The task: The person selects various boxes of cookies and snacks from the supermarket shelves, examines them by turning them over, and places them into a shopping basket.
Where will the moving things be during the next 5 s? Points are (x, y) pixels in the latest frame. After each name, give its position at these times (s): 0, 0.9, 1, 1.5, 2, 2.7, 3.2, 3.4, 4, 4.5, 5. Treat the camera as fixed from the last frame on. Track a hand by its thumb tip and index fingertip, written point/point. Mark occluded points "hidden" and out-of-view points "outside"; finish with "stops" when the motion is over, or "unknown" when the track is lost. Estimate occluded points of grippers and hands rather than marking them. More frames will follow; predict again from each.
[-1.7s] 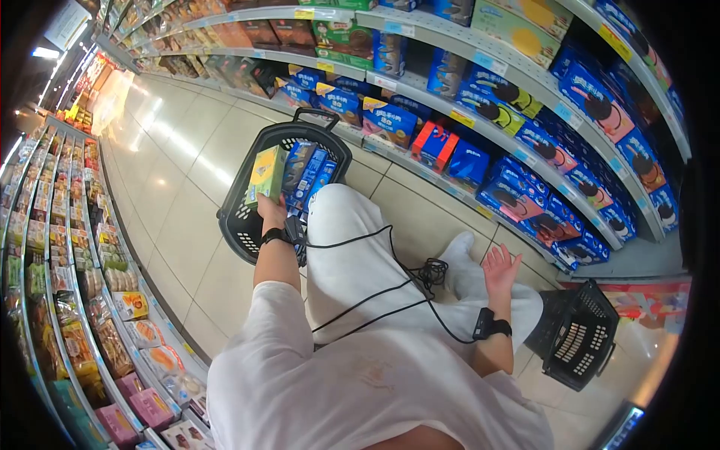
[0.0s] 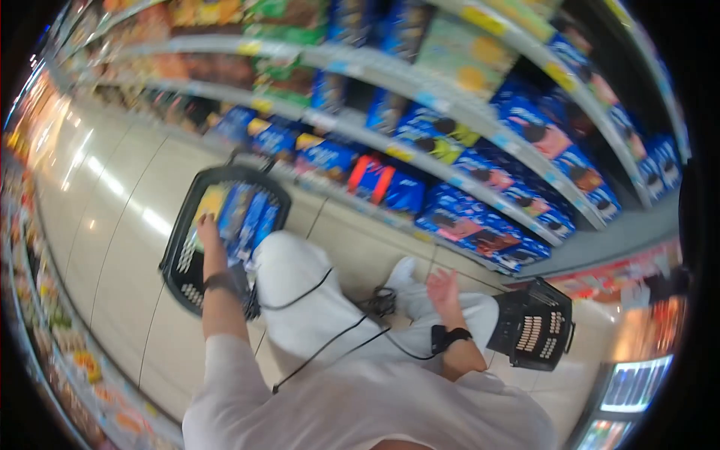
blue and brown Oreo Thins box: hidden outside outside outside outside (536, 72) (534, 240) (525, 249) (486, 251) (274, 171) (194, 264)
left hand: (209, 213)/(206, 212) (370, 184)/(371, 179) (372, 181)/(373, 178) (379, 180)/(380, 178) (379, 181)/(381, 179) (384, 187)/(386, 187) (429, 226)/(434, 214) (450, 258)/(458, 228) (438, 277)/(433, 236) (247, 209)/(255, 203) (186, 275)/(191, 280)
right hand: (456, 270)/(438, 269) (503, 21)/(499, 17) outside outside outside (606, 135)/(616, 106) (560, 268)/(564, 236) (554, 275)/(561, 245) (530, 266)/(517, 239) (451, 224)/(431, 198) (428, 218)/(416, 205)

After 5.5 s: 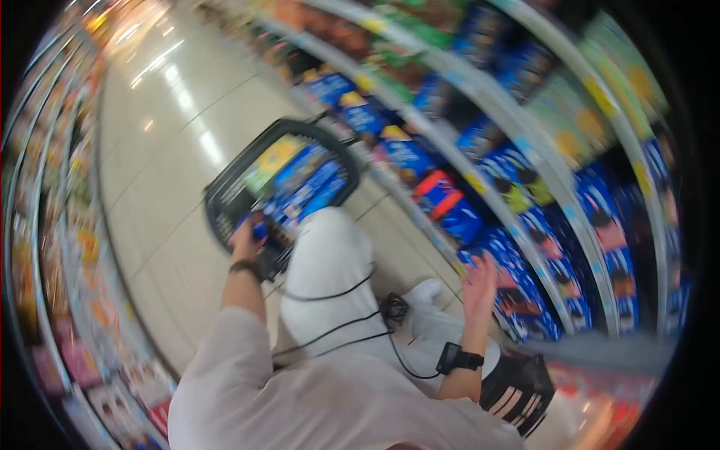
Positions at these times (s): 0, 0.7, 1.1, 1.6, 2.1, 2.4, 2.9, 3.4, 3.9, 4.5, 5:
blue and brown Oreo Thins box: (260, 228) (277, 225) hidden hidden hidden hidden hidden hidden hidden (287, 231) (287, 231)
light green and yellow Oreo box: (624, 62) (624, 62) (624, 62) (624, 62) (624, 62) (631, 69) (625, 64) (644, 90) (519, 291) (539, 318) (506, 307)
left hand: (253, 219)/(248, 223) (284, 208)/(290, 210) (328, 162)/(323, 155) (530, 188)/(534, 153) (639, 121)/(647, 103) unknown
right hand: (492, 268)/(486, 254) (502, 300)/(500, 288) (514, 317)/(513, 304) (513, 324)/(508, 318) (501, 300)/(496, 296) (503, 293)/(498, 289) (502, 297)/(498, 292) (499, 308)/(494, 302) (542, 342)/(543, 311) (545, 342)/(540, 314) (520, 324)/(513, 299)

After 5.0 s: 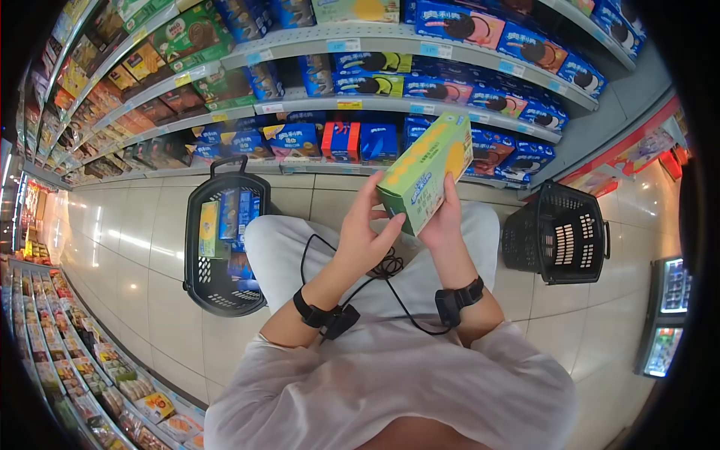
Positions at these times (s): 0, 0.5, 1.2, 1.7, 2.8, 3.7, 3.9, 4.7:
light green and yellow Oreo box: (426, 172) (429, 170) (414, 189) (411, 195) stops
left hand: (398, 218)/(379, 171) (400, 210)/(370, 164) (384, 201)/(370, 176) (384, 204)/(369, 187) (375, 204)/(357, 188) (377, 210)/(360, 200) (377, 208)/(359, 201) (376, 203)/(362, 189)
right hand: (449, 174)/(418, 161) (447, 173)/(421, 161) (462, 181)/(445, 170) (461, 184)/(442, 176) (448, 187)/(433, 183) stops

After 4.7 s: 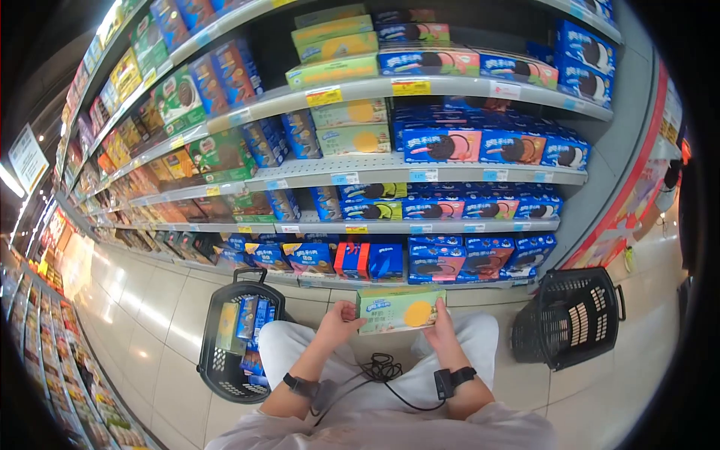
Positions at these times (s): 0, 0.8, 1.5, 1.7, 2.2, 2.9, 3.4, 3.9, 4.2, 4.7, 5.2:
light green and yellow Oreo box: (399, 310) (403, 311) (400, 312) (401, 312) (390, 315) (236, 298) (227, 376) (241, 370) (244, 368) (251, 364) (250, 361)
left hand: (366, 322)/(355, 309) (369, 326)/(360, 313) (367, 324)/(359, 311) (366, 325)/(356, 313) (367, 329)/(356, 309) (215, 327)/(221, 321) (224, 379)/(229, 385) (244, 373)/(244, 382) (248, 374)/(249, 377) (259, 375)/(261, 374) (262, 366)/(263, 372)
right hand: (439, 300)/(428, 297) (442, 302)/(433, 300) (439, 301)/(430, 299) (438, 300)/(427, 300) (429, 304)/(416, 303) (417, 307)/(399, 311) (405, 307)/(391, 314) (407, 309)/(394, 317) (407, 309)/(394, 316) (408, 311)/(396, 316) (401, 314)/(392, 320)

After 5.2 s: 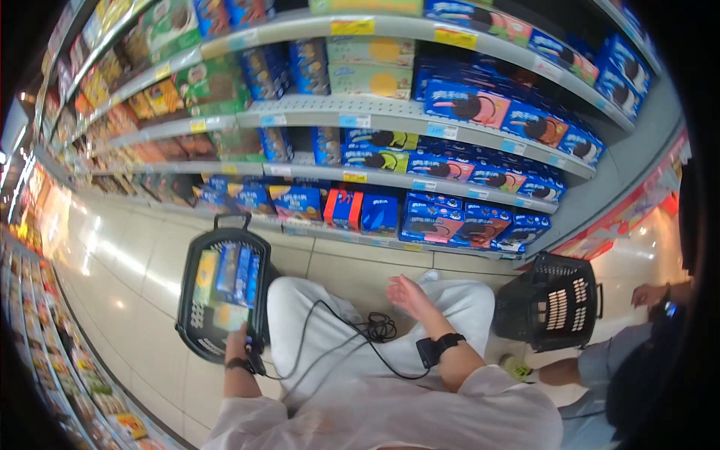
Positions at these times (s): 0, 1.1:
left hand: (245, 323)/(245, 330) (304, 11)/outside

